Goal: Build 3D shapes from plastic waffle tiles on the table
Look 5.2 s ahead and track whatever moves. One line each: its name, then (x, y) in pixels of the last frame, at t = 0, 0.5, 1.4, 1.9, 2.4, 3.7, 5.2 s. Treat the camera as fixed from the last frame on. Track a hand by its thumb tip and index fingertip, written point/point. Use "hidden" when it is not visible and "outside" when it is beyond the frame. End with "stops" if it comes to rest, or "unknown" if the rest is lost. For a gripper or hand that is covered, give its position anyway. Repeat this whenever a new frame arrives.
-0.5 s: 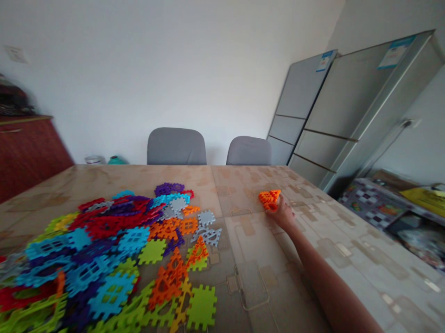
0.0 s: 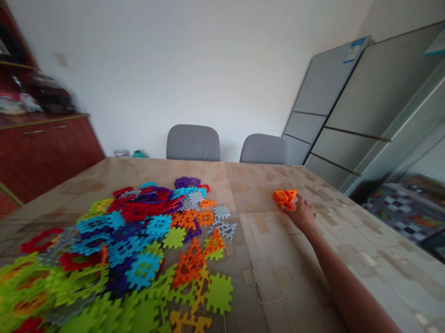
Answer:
stacked orange triangle tiles: (214, 243) (216, 246) (235, 264) (240, 269) stops
orange triangle tile: (191, 260) (191, 260) (195, 260) (194, 269) (228, 255) (235, 252) hidden
orange triangle tile: hidden hidden hidden hidden hidden (190, 261) (255, 254)
right hand: (285, 205)/(296, 194) (228, 258)/(207, 243) (235, 252)/(235, 255) (246, 245)/(241, 250) (232, 255)/(232, 252) (242, 247)/(249, 245) (262, 251)/(244, 250)

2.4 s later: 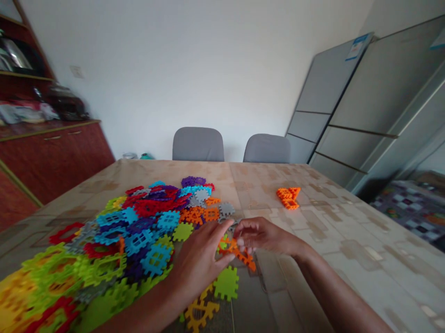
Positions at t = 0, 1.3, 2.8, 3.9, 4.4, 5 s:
stacked orange triangle tiles: (246, 259) (246, 259) (246, 259) (251, 265) stops
orange triangle tile: hidden (198, 251) (260, 248) (252, 262) (253, 263) hidden
orange triangle tile: hidden hidden hidden (198, 261) (200, 263) (219, 246)
left hand: (223, 251)/(233, 222) (191, 243)/(198, 240) (241, 256)/(252, 248) (192, 238)/(199, 238) (194, 276)/(209, 254) (218, 239)/(220, 229)
right hand: (237, 244)/(237, 244) (246, 239)/(254, 238) (266, 244)/(249, 244) (262, 263)/(257, 260) (265, 257)/(252, 247) (245, 254)/(237, 234)

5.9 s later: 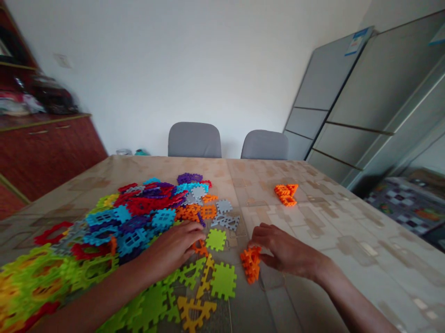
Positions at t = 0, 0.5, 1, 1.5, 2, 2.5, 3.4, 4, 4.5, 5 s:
orange triangle tile: (200, 248) (201, 249) (213, 253) (230, 258) (241, 258) (237, 266) (257, 228) (272, 230) (273, 236) (253, 256)
left hand: (192, 249)/(206, 244) (196, 250)/(201, 252) unknown
right hand: (258, 257)/(253, 261) (258, 252)/(245, 247) (247, 248)/(235, 238) (236, 282)/(221, 241) (242, 279)/(230, 241) (247, 267)/(249, 261) (266, 223)/(261, 225) (276, 238)/(270, 222) (282, 244)/(272, 227) (256, 265)/(250, 246)

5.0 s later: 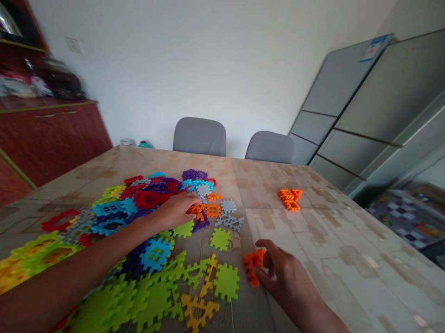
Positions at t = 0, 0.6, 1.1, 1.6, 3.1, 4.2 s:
orange triangle tile: (197, 210) (199, 214) (244, 246) (259, 263) hidden hidden
left hand: (191, 214)/(202, 207) (198, 217)/(201, 218) (238, 257)/(248, 253) (250, 273)/(258, 276) (215, 257)/(226, 257) (207, 262)/(222, 265)
right hand: (259, 268)/(253, 249) (271, 250)/(263, 245) (269, 253)/(259, 243) (276, 250)/(265, 240) (254, 290)/(242, 249) (255, 288)/(245, 247)

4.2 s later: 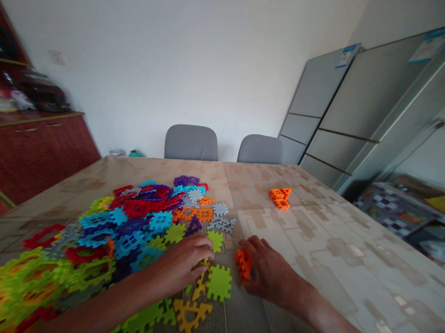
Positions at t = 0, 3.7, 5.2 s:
stacked orange triangle tiles: (244, 264) (284, 186) (283, 191)
orange triangle tile: (185, 215) (185, 215) (191, 225)
right hand: (248, 287)/(237, 248) (281, 185)/(283, 179) (201, 237)/(201, 227)

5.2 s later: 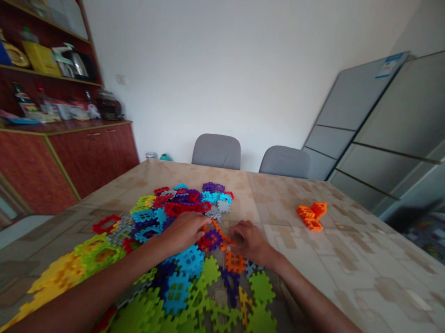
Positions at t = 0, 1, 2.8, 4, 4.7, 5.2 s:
orange square tile: (236, 262) (266, 319) (252, 314) (250, 312) (261, 327) (257, 328)
orange square tile: hidden hidden hidden (207, 297) (258, 315) (257, 323)
orange triangle tile: (221, 233) (238, 259) (255, 268) (255, 264) stops
left hand: (200, 232)/(211, 228) (229, 270)/(243, 256) unknown
right hand: (230, 246)/(229, 236) (272, 315)/(264, 308) (253, 267)/(250, 253) outside/(234, 286) (278, 324)/(263, 292) outside/(246, 285)

